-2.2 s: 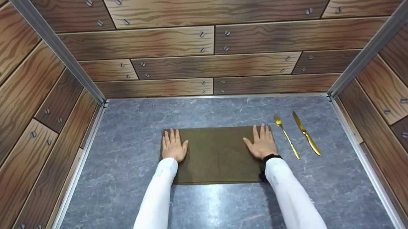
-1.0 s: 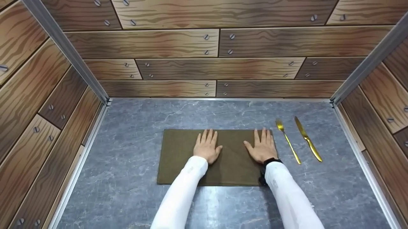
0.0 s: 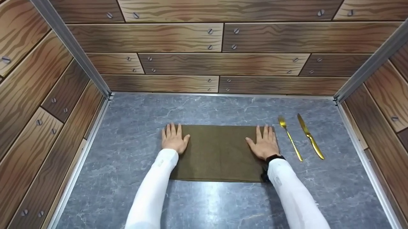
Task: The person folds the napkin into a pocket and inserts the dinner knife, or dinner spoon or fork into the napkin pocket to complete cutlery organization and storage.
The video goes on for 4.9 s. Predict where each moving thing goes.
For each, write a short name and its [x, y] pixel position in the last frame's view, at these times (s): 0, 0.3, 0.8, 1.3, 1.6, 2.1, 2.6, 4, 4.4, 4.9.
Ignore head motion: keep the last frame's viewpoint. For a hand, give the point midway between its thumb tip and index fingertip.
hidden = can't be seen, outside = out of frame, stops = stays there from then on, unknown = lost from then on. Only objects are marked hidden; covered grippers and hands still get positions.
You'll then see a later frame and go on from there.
left hand: [192, 132] [214, 142] [214, 160] [201, 163] [197, 164] [196, 165] [197, 164] [286, 192] [284, 193] [285, 189]
right hand: [257, 134] [236, 143] [235, 157] unknown

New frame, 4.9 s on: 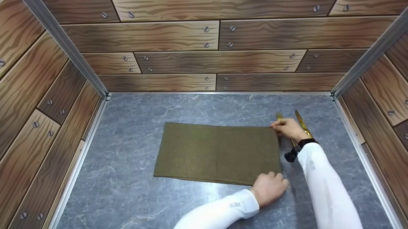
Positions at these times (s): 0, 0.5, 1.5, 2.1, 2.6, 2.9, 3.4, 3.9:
olive green cloth napkin: [218, 153] [219, 153] [260, 155] [244, 156] [232, 156] stops
left hand: [284, 185] [282, 185] [303, 177] [243, 175] [217, 178] [212, 178] [209, 178] [206, 178]
right hand: [276, 130] [279, 129] [300, 112] [243, 113] [218, 123] [214, 126] [217, 129] [217, 130]

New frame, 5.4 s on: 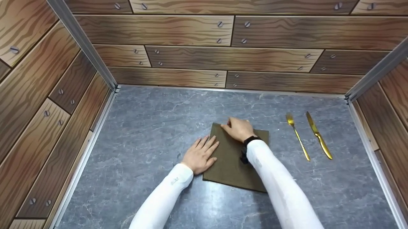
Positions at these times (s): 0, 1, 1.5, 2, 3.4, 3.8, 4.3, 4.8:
left hand: [223, 152] [221, 147] [223, 136] [222, 136] [232, 157] unknown
right hand: [231, 129] [254, 133] [253, 137] [253, 138] [247, 159] [247, 159] unknown

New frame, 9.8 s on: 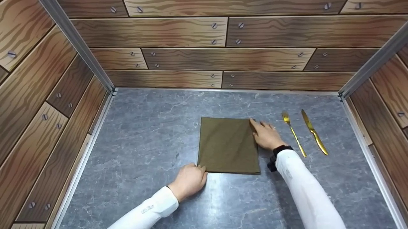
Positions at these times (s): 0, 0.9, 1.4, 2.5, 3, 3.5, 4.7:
left hand: [212, 172] [212, 171] [213, 169] [240, 170] [240, 168] [242, 160] [211, 134]
right hand: [256, 129] [254, 132] [261, 143] [269, 169] [266, 166] [259, 152] [248, 151]

